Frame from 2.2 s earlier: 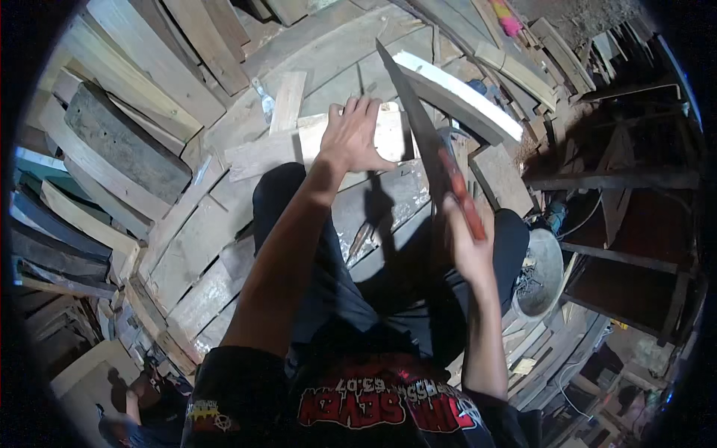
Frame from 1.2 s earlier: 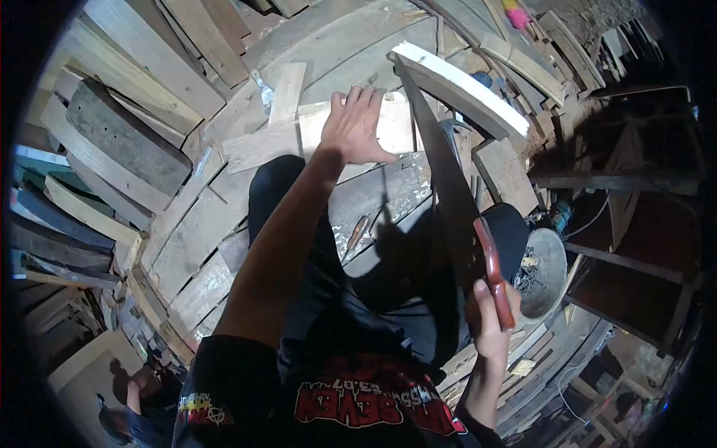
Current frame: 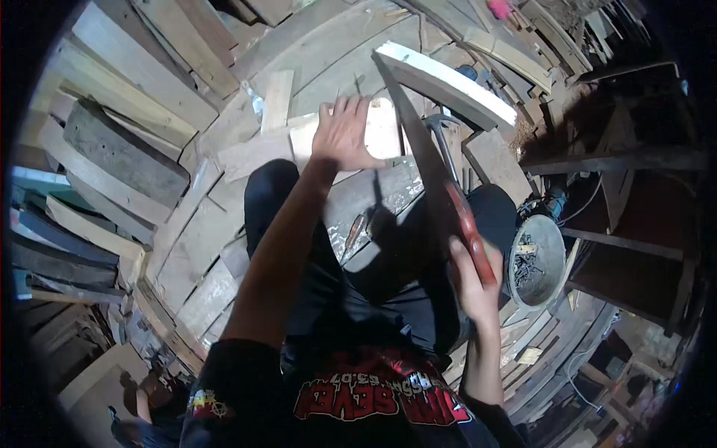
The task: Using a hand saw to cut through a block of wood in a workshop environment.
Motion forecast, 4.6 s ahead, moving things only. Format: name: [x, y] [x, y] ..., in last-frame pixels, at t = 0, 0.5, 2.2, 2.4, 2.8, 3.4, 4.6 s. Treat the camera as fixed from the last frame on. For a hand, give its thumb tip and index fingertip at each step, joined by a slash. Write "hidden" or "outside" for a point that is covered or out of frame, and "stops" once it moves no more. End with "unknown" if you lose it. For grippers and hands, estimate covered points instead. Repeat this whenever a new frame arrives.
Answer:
hand saw with red handle: [435, 174] [443, 193] [356, 107] [360, 115] [357, 105] [382, 155] [362, 93]
pale rectangular wood block: [345, 133] [356, 146] [307, 132] [304, 131] [307, 134] [307, 130] [310, 122]
left hand: [377, 162]/[370, 99] [387, 167]/[378, 103] [337, 158]/[322, 100] [338, 158]/[317, 99] [342, 159]/[313, 101] [346, 152]/[313, 96] [348, 145]/[316, 86]
right hand: [453, 243]/[449, 244] [461, 272]/[454, 272] [364, 147]/[367, 154] [361, 162]/[369, 182] [378, 153]/[383, 176] [407, 226]/[408, 235] [383, 132]/[385, 142]

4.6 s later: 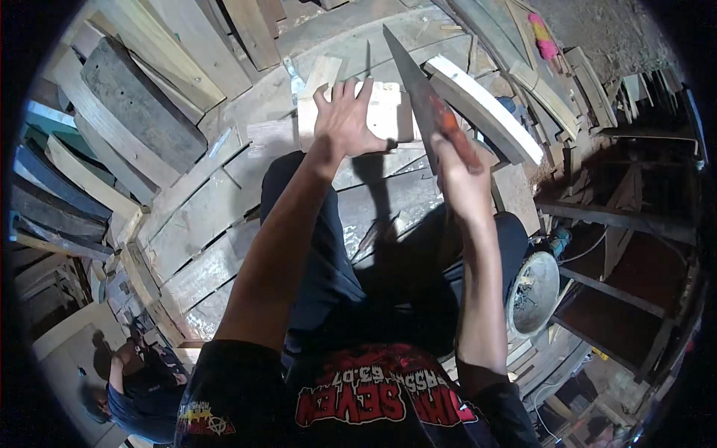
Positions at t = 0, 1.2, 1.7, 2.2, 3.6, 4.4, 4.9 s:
hand saw with red handle: [426, 106] [444, 148] [437, 154] [439, 169] [449, 185] [454, 177] [467, 191]
right hand: [439, 151]/[436, 159] [467, 200]/[469, 207] [465, 224]/[470, 204] [461, 245]/[461, 248] [474, 258]/[470, 264] [476, 242]/[473, 251] [491, 259]/[486, 267]

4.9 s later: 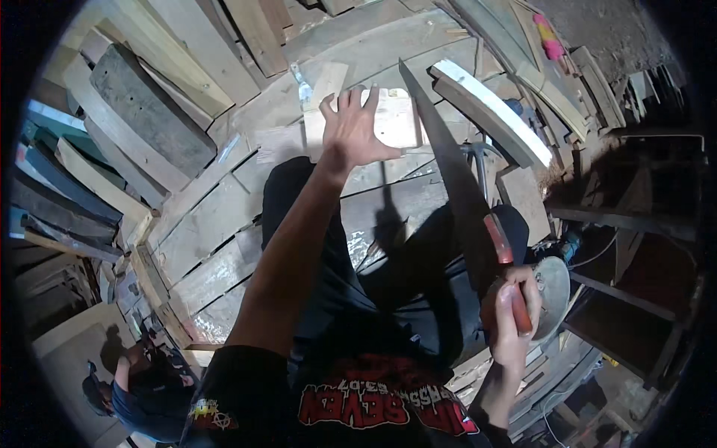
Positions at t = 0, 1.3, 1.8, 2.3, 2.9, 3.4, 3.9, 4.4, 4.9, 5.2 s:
hand saw with red handle: [464, 193] [437, 133] [429, 118] [432, 123] [446, 130] [445, 133] [460, 164] [469, 182] [469, 176] [455, 143]
pale rectangular wood block: [362, 123] [354, 122] [355, 125] [361, 126] [363, 117] [362, 116] [368, 114] [371, 112] [373, 114] [378, 124]
left hand: [390, 151]/[367, 86] [390, 153]/[368, 90] [388, 155]/[367, 92] [392, 158]/[384, 94] [401, 144]/[379, 82] [398, 145]/[378, 83] [402, 140]/[382, 78] [401, 144]/[384, 80] [407, 143]/[388, 81] [406, 158]/[406, 90]
right hand: [490, 260]/[487, 269] [439, 192]/[453, 193] [438, 196]/[451, 189] [429, 193]/[442, 187] [453, 196]/[471, 198] [462, 212]/[477, 209] [474, 238]/[490, 237] [483, 267]/[498, 266] [482, 254]/[499, 255] [456, 197]/[471, 193]

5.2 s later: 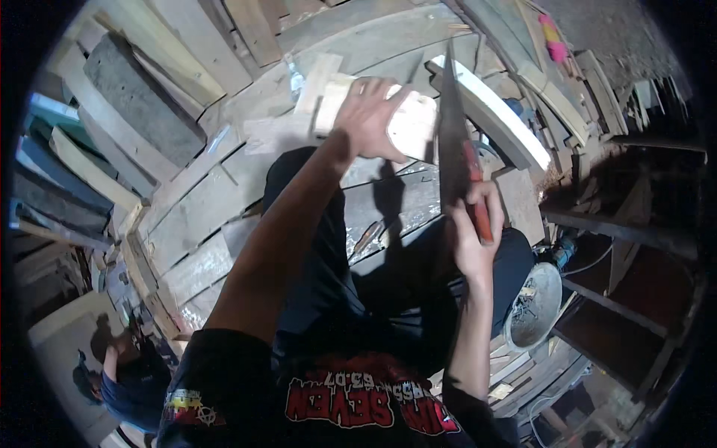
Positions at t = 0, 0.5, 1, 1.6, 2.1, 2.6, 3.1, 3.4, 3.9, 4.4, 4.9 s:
hand saw with red handle: [456, 143] [464, 110] [468, 146] [462, 145] [476, 186] [478, 182] [474, 136] [478, 194] [471, 158] [464, 115] [466, 115]
pale rectangular wood block: [376, 118] [385, 114] [385, 116] [379, 116] [388, 117] [389, 116] [389, 119] [391, 114] [388, 116] [385, 115] [389, 120]
left hand: [403, 156]/[409, 84] [413, 145]/[408, 78] [416, 150]/[412, 83] [412, 147]/[404, 81] [422, 146]/[410, 80] [422, 149]/[413, 82] [415, 154]/[411, 84] [417, 146]/[410, 79] stops
right hand: [453, 201]/[469, 198] [461, 164]/[474, 161] [460, 212]/[475, 209] [468, 223]/[486, 218] [490, 263]/[509, 267] [483, 263]/[502, 266] [464, 195]/[480, 193] [467, 273]/[484, 275] [468, 228]/[481, 228] [471, 179]/[486, 173] [466, 174]/[479, 173]

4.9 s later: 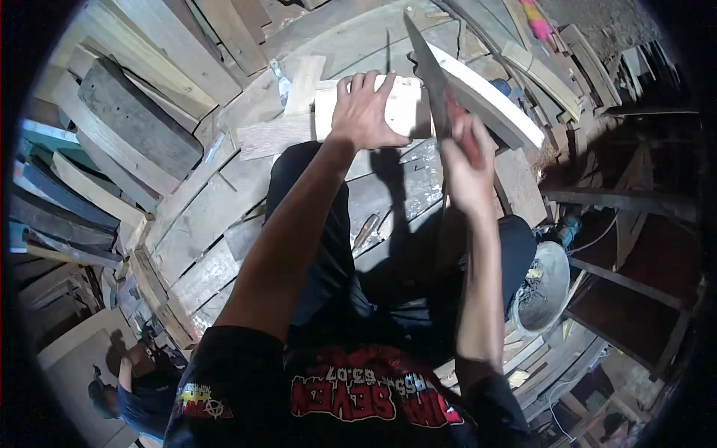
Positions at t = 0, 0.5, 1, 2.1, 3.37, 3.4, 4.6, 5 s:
hand saw with red handle: [439, 92] [437, 84] [435, 108] [454, 160] [462, 169] [456, 151] [462, 189] [474, 185]
right hand: [447, 151]/[461, 148] [444, 146]/[457, 140] [443, 173]/[458, 170] [454, 235]/[470, 234] [454, 248]/[465, 247] [450, 225]/[462, 222] [455, 274]/[469, 277] [473, 271]/[489, 267]

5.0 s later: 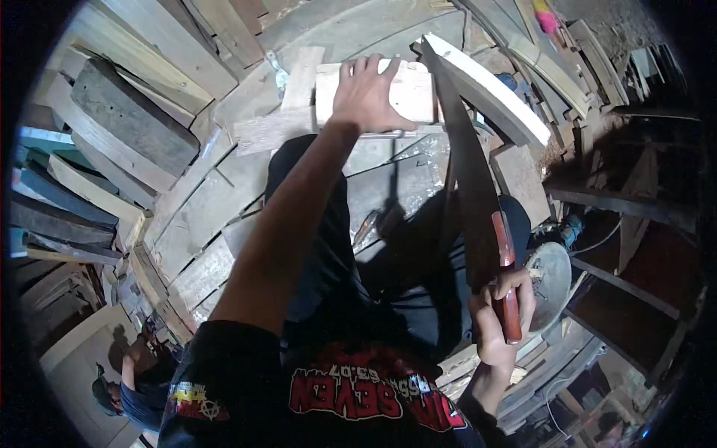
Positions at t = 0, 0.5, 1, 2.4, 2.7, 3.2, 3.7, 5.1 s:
hand saw with red handle: [475, 188] [476, 179] [463, 113] [443, 74] [464, 124] [490, 100] [511, 96] [588, 110]
pale rectangular wood block: [374, 95] [374, 95] [379, 100] [376, 88] [385, 95] [380, 93] [385, 97] [307, 110]
left hand: [402, 121]/[386, 53] [407, 124]/[392, 56] [411, 126]/[397, 58] [409, 119]/[389, 53] [405, 125]/[401, 57] [405, 127]/[403, 58] [405, 134]/[408, 63] [328, 145]/[304, 73]
right hand: [473, 278]/[490, 274] [481, 254]/[497, 253] [465, 181]/[478, 165] [460, 146]/[473, 144] [451, 197]/[468, 191] [493, 134]/[511, 121] [513, 93]/[518, 93] [574, 149]/[605, 108]

